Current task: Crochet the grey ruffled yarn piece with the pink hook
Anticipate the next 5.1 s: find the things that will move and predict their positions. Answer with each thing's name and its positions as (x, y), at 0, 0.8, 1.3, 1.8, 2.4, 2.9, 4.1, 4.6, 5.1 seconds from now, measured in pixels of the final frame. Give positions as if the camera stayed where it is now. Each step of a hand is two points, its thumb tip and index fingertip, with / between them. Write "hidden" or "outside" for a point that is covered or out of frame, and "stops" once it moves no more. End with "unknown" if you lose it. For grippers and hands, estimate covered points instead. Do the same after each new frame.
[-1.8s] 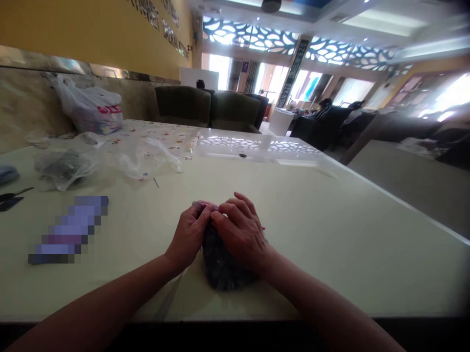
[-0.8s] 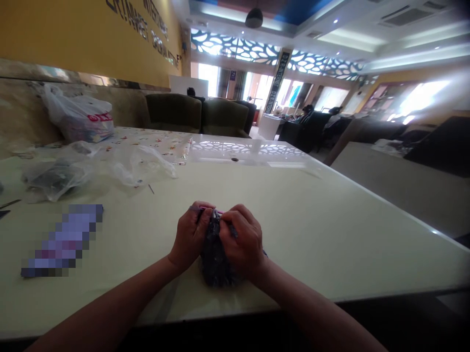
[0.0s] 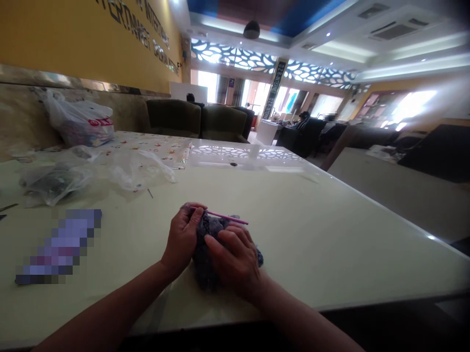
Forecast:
grey ruffled crochet piece: (209, 258) (215, 276) (217, 278) (214, 285) (220, 279) (222, 266) hidden hidden hidden
pink crochet hook: (226, 217) (237, 238) (235, 237) (245, 240) (243, 233) (253, 235) hidden hidden hidden
grey ribbon yarn strand: (156, 313) (154, 305) (156, 306) (156, 309) (160, 306) (160, 305) (107, 246) (14, 213) (139, 247)
left hand: (202, 207)/(204, 209) (214, 221)/(211, 189) (215, 228)/(209, 191) (212, 230)/(216, 192) (218, 233)/(223, 204) (214, 218)/(228, 212) (128, 149)/(140, 135) outside (168, 176)/(173, 169)
right hand: (214, 245)/(206, 239) (216, 227)/(218, 225) (216, 225)/(215, 230) (228, 230)/(225, 234) (229, 232)/(226, 234) (236, 222)/(230, 218) unknown

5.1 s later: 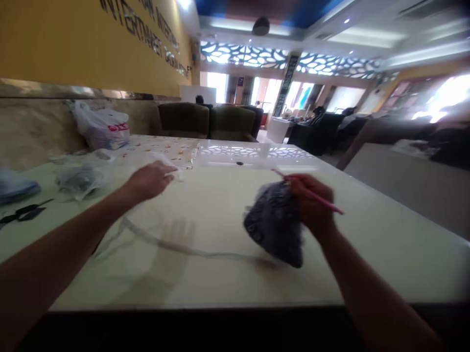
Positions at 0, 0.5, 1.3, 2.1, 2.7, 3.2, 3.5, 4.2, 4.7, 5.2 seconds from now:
grey ruffled crochet piece: hidden (227, 232) (225, 243) (225, 246) (226, 256) (224, 248) (223, 255) (224, 258) (223, 263) (224, 263)
pink crochet hook: hidden (242, 206) (246, 210) (244, 214) (242, 218) (248, 221) (242, 225) (239, 228) (240, 230) (243, 235)
grey ribbon yarn strand: (151, 238) (145, 225) (148, 226) (147, 226) (150, 226) stops
left hand: (175, 175)/(180, 169) (209, 195)/(212, 175) (209, 208)/(216, 213) (184, 191)/(192, 191) (219, 211)/(224, 200) (215, 206)/(221, 200) (210, 201)/(203, 188) (220, 219)/(223, 197) (216, 238)/(224, 201) (214, 231)/(222, 216)

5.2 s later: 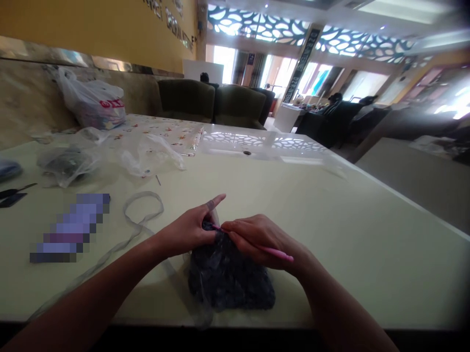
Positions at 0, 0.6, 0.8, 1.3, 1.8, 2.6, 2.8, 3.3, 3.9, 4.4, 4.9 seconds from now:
grey ruffled crochet piece: (229, 276) (227, 270) (224, 264) (223, 274) (228, 273) (237, 273) (228, 271) (210, 280) (224, 278) (222, 275) (222, 273)
pink crochet hook: (255, 244) (237, 251) (232, 251) (251, 240) (247, 234) (245, 241) (239, 240) (262, 233) (259, 237) (255, 243) (263, 232)
left hand: (218, 235)/(228, 216) (216, 224)/(215, 187) (222, 219)/(211, 190) (220, 224)/(224, 194) (225, 223)/(227, 199) (231, 227)/(219, 186) (229, 220)/(221, 189) (212, 218)/(216, 180) (226, 224)/(224, 190) stops
right hand: (233, 236)/(229, 246) (225, 228)/(229, 240) (222, 223)/(225, 234) (227, 227)/(229, 229) (230, 219)/(228, 226) (224, 226)/(231, 233) (228, 221)/(232, 229) (243, 219)/(241, 231) (239, 243)/(233, 226) (234, 245)/(234, 225) (245, 224)/(238, 230)

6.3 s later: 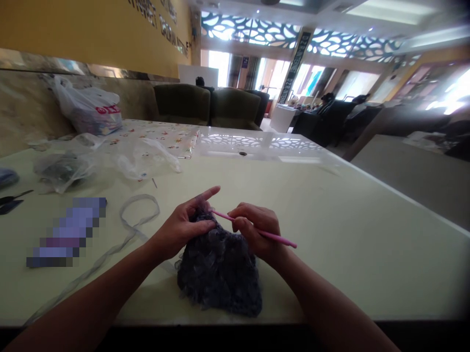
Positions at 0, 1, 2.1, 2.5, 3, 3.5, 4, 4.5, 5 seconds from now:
pink crochet hook: (253, 229) (257, 231) (258, 231) (254, 233) (242, 237) (255, 234) (259, 233) (257, 233) (245, 235)
left hand: (216, 222)/(218, 188) (217, 218)/(221, 201) (217, 219)/(222, 203) (218, 221)/(224, 205) (219, 221)/(219, 191) (219, 220)/(222, 204) (218, 220)/(222, 204) (219, 221)/(224, 206) (219, 222)/(225, 208)
right hand: (235, 219)/(232, 229) (240, 219)/(235, 230) (241, 217)/(237, 230) (231, 221)/(232, 231) (221, 230)/(226, 226) (238, 220)/(235, 232) (243, 216)/(239, 231) (238, 218)/(235, 232) (222, 226)/(226, 232)

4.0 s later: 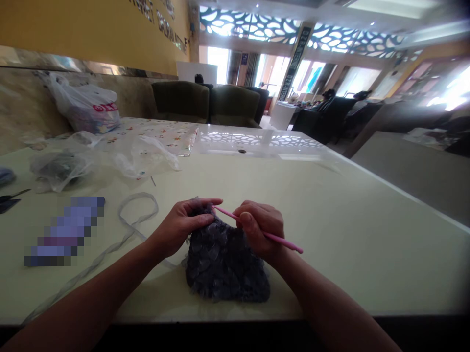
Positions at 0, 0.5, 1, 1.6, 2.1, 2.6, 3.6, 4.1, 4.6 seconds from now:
grey ruffled crochet piece: (224, 262) (224, 262) (225, 265) (224, 267) (220, 259) (216, 256) (227, 266) (220, 261) (224, 260)
pink crochet hook: (257, 230) (255, 230) (243, 232) (239, 235) (239, 236) (244, 233) (241, 232) (230, 227) (247, 216)
left hand: (216, 218)/(220, 202) (217, 219)/(222, 204) (217, 220)/(223, 205) (217, 222)/(221, 190) (214, 211)/(213, 203) (210, 207)/(208, 204) (214, 208)/(220, 191) (213, 211)/(209, 180) (215, 214)/(223, 203)
right hand: (241, 213)/(237, 228) (236, 215)/(233, 229) (220, 224)/(224, 229) (216, 227)/(204, 209) (218, 222)/(210, 208) (221, 219)/(210, 208) (222, 235)/(224, 226) (217, 217)/(211, 210) (232, 207)/(223, 211)

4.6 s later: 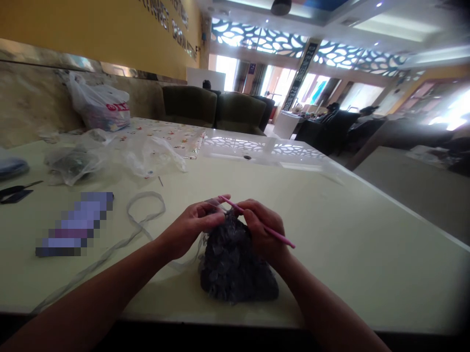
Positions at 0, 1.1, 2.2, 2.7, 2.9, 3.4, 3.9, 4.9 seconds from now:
grey ruffled crochet piece: (234, 262) (232, 254) (232, 261) (238, 262) (241, 258) (233, 265) (215, 289) (207, 276)
pink crochet hook: (257, 221) (267, 230) (257, 231) (253, 232) (270, 218) (250, 231) (251, 239) (271, 228)
left hand: (226, 216)/(233, 206) (218, 215)/(224, 193) (219, 216)/(226, 192) (226, 219)/(232, 200) (223, 210)/(230, 201) (231, 227)/(219, 183) (223, 225)/(226, 186) (210, 219)/(227, 190)
right hand: (243, 211)/(234, 215) (246, 223)/(235, 226) (238, 222)/(236, 227) (238, 218)/(238, 225) (256, 206)/(254, 216) (230, 223)/(232, 232) (236, 227)/(236, 235) (250, 220)/(252, 233)

